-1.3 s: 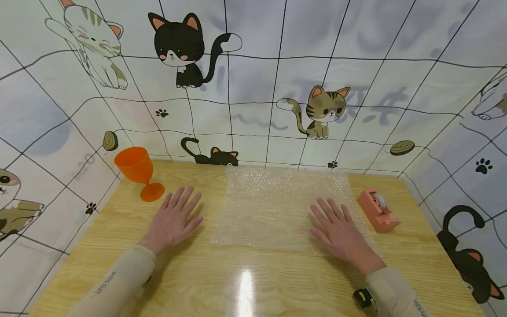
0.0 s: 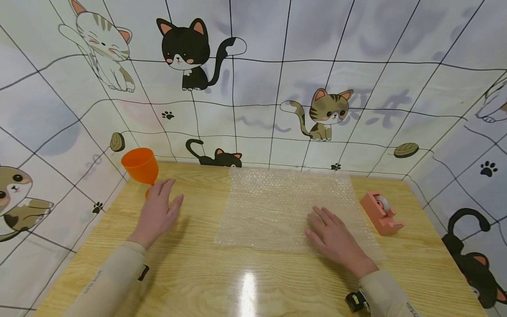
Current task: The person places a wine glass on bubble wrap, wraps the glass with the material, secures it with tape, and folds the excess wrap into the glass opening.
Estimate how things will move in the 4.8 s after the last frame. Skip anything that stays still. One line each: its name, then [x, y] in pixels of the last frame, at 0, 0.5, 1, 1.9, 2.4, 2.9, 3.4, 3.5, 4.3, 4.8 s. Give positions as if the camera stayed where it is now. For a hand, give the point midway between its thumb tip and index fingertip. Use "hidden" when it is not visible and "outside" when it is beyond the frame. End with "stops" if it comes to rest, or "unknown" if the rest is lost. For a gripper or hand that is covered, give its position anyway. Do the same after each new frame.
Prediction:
orange plastic wine glass: [145, 172] [145, 172] [145, 172] [146, 172] [146, 172] [149, 172] [152, 175] [153, 176] [163, 178] [173, 178]
clear bubble wrap sheet: [292, 210] [292, 210] [292, 210] [292, 211] [289, 212] [286, 213] [282, 214] [282, 214] [278, 214] [275, 214]
left hand: [181, 187] [159, 182] [136, 175] [135, 167] [140, 166] [142, 165] [147, 167] [147, 167] [157, 169] [168, 170]
right hand: [311, 224] [307, 227] [306, 227] [308, 230] [305, 231] [302, 232] [298, 233] [297, 233] [292, 233] [291, 232]

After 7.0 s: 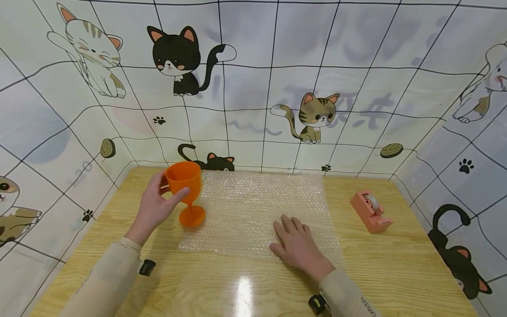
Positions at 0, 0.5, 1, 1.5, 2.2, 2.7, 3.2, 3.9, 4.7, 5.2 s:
orange plastic wine glass: [187, 191] [188, 196] [190, 200] [191, 203] [194, 207] [195, 208] [197, 210] [200, 210] stops
left hand: [185, 179] [187, 180] [189, 180] [192, 185] [197, 188] [198, 187] [200, 191] [204, 194] stops

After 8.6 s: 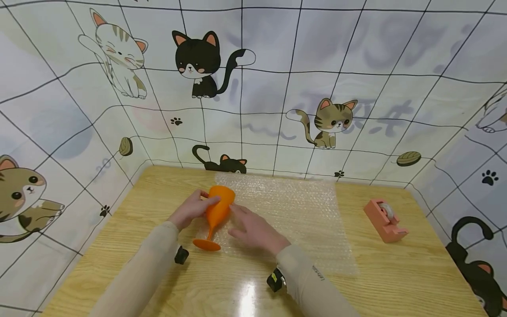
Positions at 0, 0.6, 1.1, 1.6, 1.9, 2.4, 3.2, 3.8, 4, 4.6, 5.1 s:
orange plastic wine glass: [217, 215] [223, 216] [224, 216] [223, 216] [222, 216] [222, 216] [230, 217] [233, 216] [235, 217] [238, 217] [244, 219]
left hand: [217, 200] [225, 201] [228, 202] [225, 201] [225, 202] [225, 202] [230, 200] [224, 200] [226, 200] [231, 201] [238, 199]
right hand: [231, 217] [235, 210] [235, 210] [232, 207] [232, 207] [231, 207] [239, 205] [244, 205] [246, 205] [250, 208] [254, 211]

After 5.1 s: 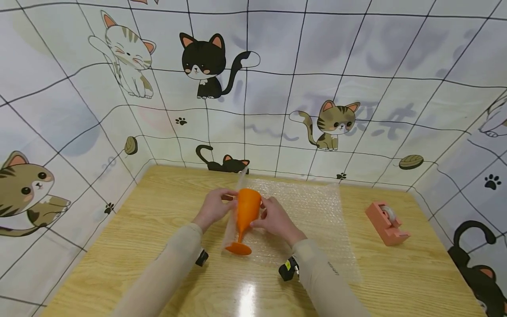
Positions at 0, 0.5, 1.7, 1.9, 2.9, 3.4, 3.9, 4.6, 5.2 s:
orange plastic wine glass: [246, 218] [248, 218] [254, 220] [254, 220] [261, 222] stops
left hand: [240, 199] [244, 200] [255, 199] [257, 200] [270, 202] [271, 201] [264, 201] stops
right hand: [256, 211] [256, 208] [264, 210] [266, 210] [270, 210] [274, 207] stops

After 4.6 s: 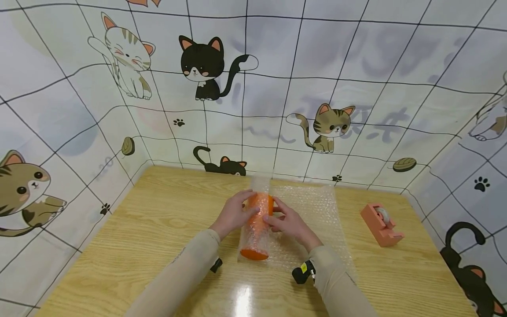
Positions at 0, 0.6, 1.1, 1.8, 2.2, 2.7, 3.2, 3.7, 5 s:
orange plastic wine glass: [258, 224] [260, 225] [263, 225] [266, 225] [267, 225] [269, 224] stops
left hand: [261, 201] [262, 203] [266, 204] [272, 205] [276, 206] [271, 202] [272, 205] [278, 206] [270, 203]
right hand: [270, 206] [272, 205] [276, 207] [279, 209] [284, 209] [287, 209] [286, 210] [288, 211] [287, 215]

